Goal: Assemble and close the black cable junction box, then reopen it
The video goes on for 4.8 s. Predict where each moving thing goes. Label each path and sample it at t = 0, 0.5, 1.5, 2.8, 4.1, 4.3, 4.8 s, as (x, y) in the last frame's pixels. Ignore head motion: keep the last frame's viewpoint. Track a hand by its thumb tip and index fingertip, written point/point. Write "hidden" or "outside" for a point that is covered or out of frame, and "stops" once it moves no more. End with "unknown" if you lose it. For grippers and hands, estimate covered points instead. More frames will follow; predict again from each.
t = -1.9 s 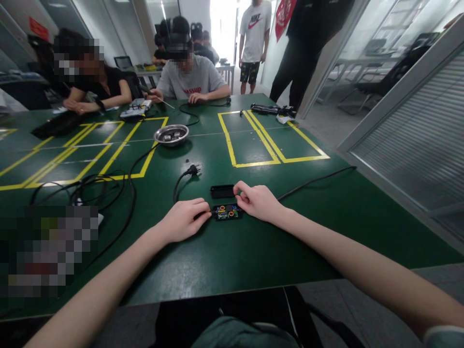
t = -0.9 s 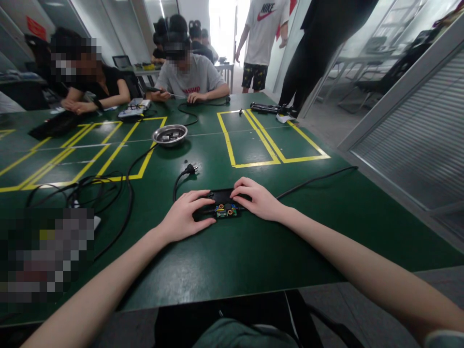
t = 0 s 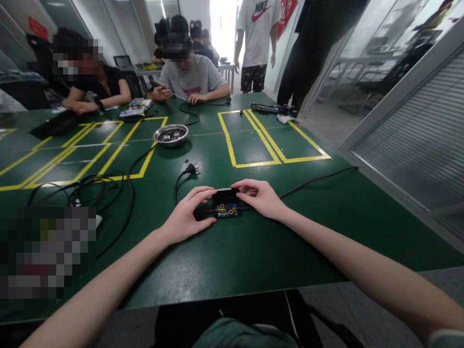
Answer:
black junction box lid: (225, 195) (225, 195) (225, 196) (227, 207) (229, 210) stops
left hand: (213, 217)/(218, 194) (212, 217)/(218, 193) (213, 218)/(220, 188) (213, 219)/(218, 208) (224, 220)/(223, 206) (224, 218)/(222, 207) (227, 221)/(227, 208)
right hand: (236, 195)/(230, 189) (236, 197)/(230, 191) (236, 198)/(230, 192) (239, 218)/(237, 211) (228, 219)/(225, 208) (227, 219)/(223, 205) (230, 221)/(226, 209)

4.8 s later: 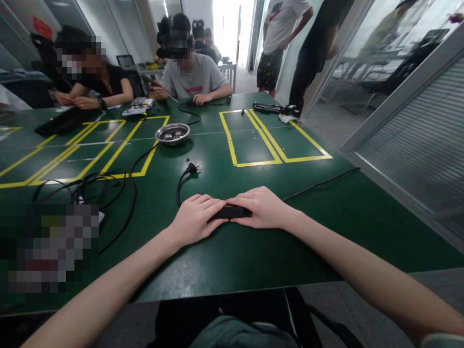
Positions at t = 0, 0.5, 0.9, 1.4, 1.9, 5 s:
black junction box lid: (231, 210) (226, 210) (224, 208) (223, 204) (238, 182) hidden
black junction box base: (231, 216) (228, 216) (224, 213) (223, 210) (237, 187) (300, 158)
left hand: (227, 219)/(227, 206) (223, 213)/(221, 210) (224, 217)/(219, 207) (222, 215)/(216, 206) (215, 205)/(216, 184) (214, 211)/(219, 209)
right hand: (230, 220)/(226, 207) (231, 214)/(217, 206) (227, 217)/(226, 207) (228, 213)/(222, 201) (240, 190)/(232, 173) (305, 160)/(316, 157)

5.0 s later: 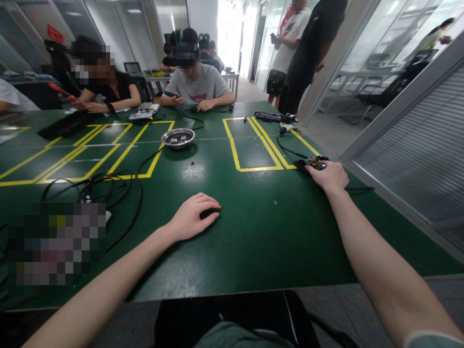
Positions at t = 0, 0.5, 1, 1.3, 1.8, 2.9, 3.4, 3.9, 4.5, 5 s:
black junction box lid: hidden hidden (289, 159) (250, 172) (222, 211) (217, 195) (219, 196) (221, 197) stops
black junction box base: (301, 165) (303, 168) (282, 173) (254, 192) (235, 247) (231, 235) (230, 233) (230, 230) (230, 225) (230, 225)
circuit board with power cable: (315, 162) (319, 163) (296, 166) (258, 179) (231, 226) (225, 214) (225, 214) (227, 213) (226, 209) (226, 208)
left hand: (218, 214)/(222, 212) (218, 215)/(222, 214) (218, 215)/(222, 214) (219, 215)/(224, 209) (217, 227)/(212, 229) (214, 214)/(215, 212) (215, 213)/(216, 211) (216, 212)/(218, 210) (215, 208)/(217, 206) (216, 208)/(217, 206)
right hand: (305, 167)/(316, 164) (310, 165)/(319, 167) (283, 168)/(286, 167) (254, 185)/(253, 180) (230, 237)/(221, 224) (227, 229)/(218, 200) (228, 230)/(222, 204) (230, 224)/(227, 204) (230, 224)/(227, 202) (227, 221)/(223, 197)

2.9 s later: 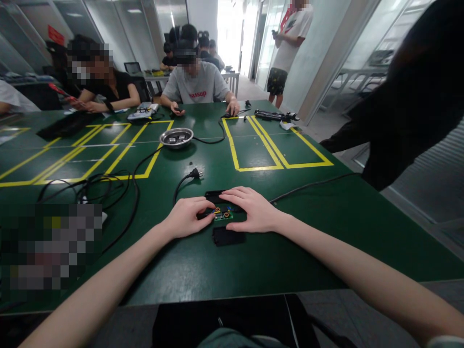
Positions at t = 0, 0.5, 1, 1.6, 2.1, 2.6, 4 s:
black junction box base: (229, 236) (228, 234) (229, 231) (229, 226) stops
left hand: (213, 214)/(214, 212) (213, 214)/(215, 212) (214, 212)/(217, 210) (214, 209)/(216, 207) (215, 208)/(216, 206) (213, 206)/(213, 206) (206, 218)/(206, 222)
right hand: (226, 230)/(217, 200) (227, 231)/(221, 204) (229, 225)/(226, 205) (229, 225)/(226, 203) (226, 222)/(222, 197) (244, 205)/(245, 206) (243, 207)/(253, 213)

